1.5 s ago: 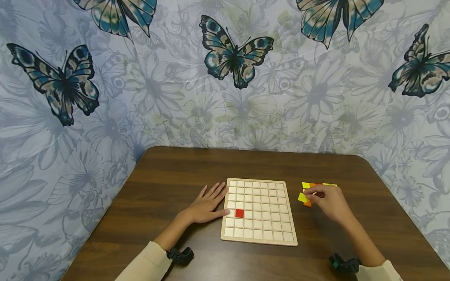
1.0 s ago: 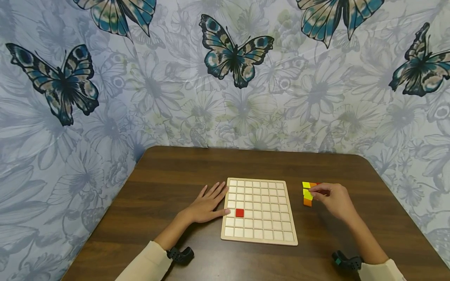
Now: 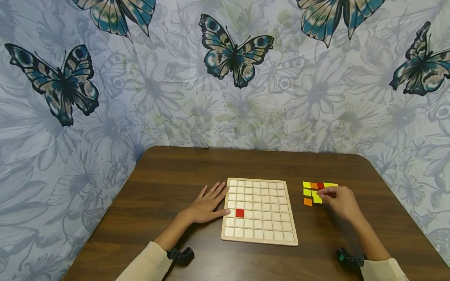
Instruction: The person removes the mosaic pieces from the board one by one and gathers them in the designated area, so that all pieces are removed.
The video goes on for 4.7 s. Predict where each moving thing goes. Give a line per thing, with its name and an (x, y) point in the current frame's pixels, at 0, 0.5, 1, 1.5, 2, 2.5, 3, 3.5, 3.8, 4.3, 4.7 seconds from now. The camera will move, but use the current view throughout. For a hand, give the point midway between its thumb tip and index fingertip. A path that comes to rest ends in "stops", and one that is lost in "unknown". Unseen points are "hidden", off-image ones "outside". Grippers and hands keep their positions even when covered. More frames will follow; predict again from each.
right hand: (313, 196) (313, 198) (312, 199) (312, 201) (312, 198) (299, 195) (284, 196) (266, 202) (258, 206) (242, 210) (236, 212)

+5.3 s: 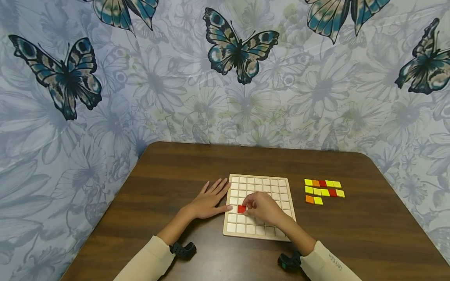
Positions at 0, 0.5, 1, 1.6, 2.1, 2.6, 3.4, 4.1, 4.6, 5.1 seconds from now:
red square tile: (241, 209) (242, 209) (242, 210) (248, 203) (252, 197) (257, 193) (279, 190) (288, 191) (295, 192) (305, 193)
right hand: (238, 210) (238, 208) (237, 208) (242, 201) (248, 196) (253, 192) (275, 188) (284, 190) (291, 190) (301, 191)

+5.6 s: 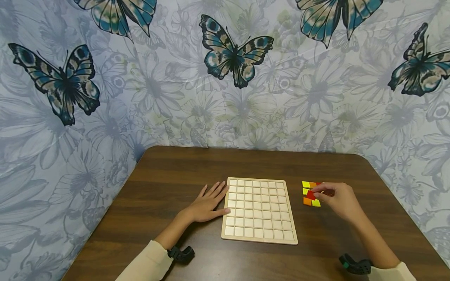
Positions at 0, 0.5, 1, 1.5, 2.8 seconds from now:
red square tile: (311, 195) (319, 196) (326, 198) (328, 202) hidden
right hand: (307, 193) (315, 193) (321, 195) (323, 199) unknown

